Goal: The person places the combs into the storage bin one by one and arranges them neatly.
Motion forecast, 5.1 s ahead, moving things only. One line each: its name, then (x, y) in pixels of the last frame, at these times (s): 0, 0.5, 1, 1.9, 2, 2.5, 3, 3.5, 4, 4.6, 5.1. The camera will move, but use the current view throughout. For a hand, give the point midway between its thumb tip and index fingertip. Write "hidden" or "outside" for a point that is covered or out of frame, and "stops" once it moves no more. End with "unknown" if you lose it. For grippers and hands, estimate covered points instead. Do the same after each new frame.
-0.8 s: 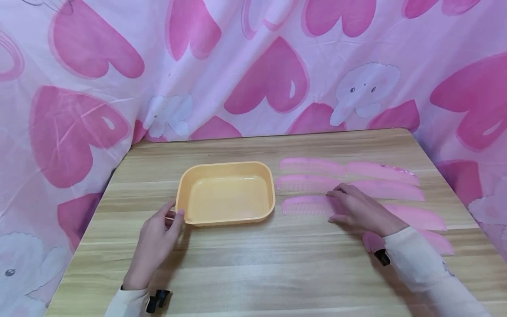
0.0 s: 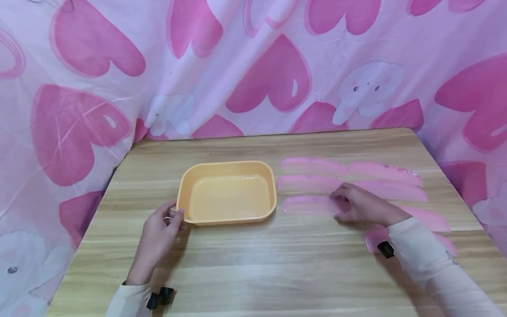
pink plastic comb: (319, 205) (319, 204) (324, 197) (288, 172) (281, 171) (250, 171) (231, 182) (228, 189) (228, 197) stops
right hand: (335, 209) (336, 210) (343, 203) (308, 176) (301, 174) (269, 174) (249, 182) (243, 191) (243, 198) (244, 200) (247, 184)

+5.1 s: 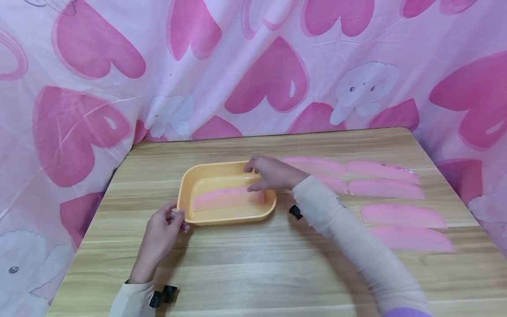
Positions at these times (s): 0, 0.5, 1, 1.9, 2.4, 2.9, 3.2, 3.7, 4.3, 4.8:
pink plastic comb: (410, 239) (410, 239) (410, 239) (410, 239) (410, 239) (410, 239) (417, 244) (416, 245) (407, 240) (391, 220)
right hand: (246, 182) (285, 171) (328, 170) (393, 203) (408, 221) (413, 235) (412, 239) (414, 242) (409, 238) (390, 219)

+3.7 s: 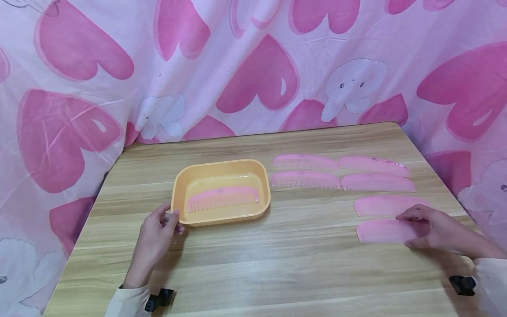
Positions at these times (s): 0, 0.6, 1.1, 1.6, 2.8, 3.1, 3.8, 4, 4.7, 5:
pink plastic comb: (399, 232) (391, 226) (372, 207) (343, 191) (267, 168) (247, 170) (221, 184) (221, 188) (223, 197) (224, 197)
right hand: (406, 234) (401, 231) (382, 213) (353, 195) (279, 171) (260, 173) (231, 185) (231, 190) (233, 199) (234, 197)

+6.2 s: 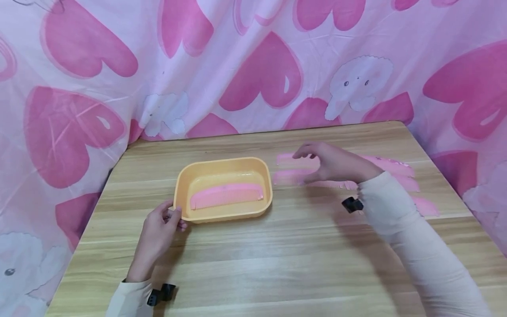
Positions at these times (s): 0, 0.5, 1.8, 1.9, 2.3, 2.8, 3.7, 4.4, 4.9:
pink plastic comb: (424, 207) (424, 207) (424, 207) (399, 205) (396, 206) (394, 206) (352, 204) (340, 210) (329, 202)
right hand: (298, 171) (343, 174) (397, 204) (397, 205) (396, 207) (397, 207) (363, 205) (353, 207) (346, 200)

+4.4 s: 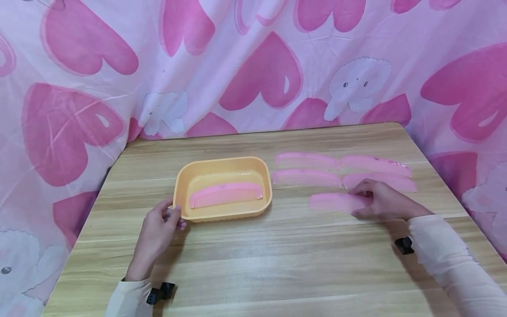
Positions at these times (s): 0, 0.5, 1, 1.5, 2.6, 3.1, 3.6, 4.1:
pink plastic comb: (347, 203) (338, 197) (323, 183) (302, 172) (243, 171) (226, 177) (224, 184) (226, 191)
right hand: (352, 206) (345, 200) (335, 187) (312, 173) (255, 172) (237, 177) (233, 184) (234, 191)

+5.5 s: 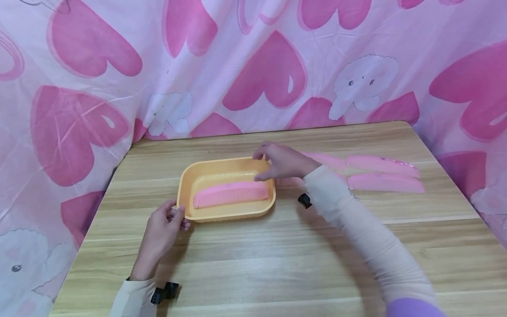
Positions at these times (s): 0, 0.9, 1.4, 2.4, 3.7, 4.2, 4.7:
pink plastic comb: (294, 182) (294, 182) (294, 182) (312, 179) (309, 173) (299, 163) (276, 159)
right hand: (255, 171) (309, 168) (322, 175) (322, 181) (324, 176) (317, 167) (299, 165)

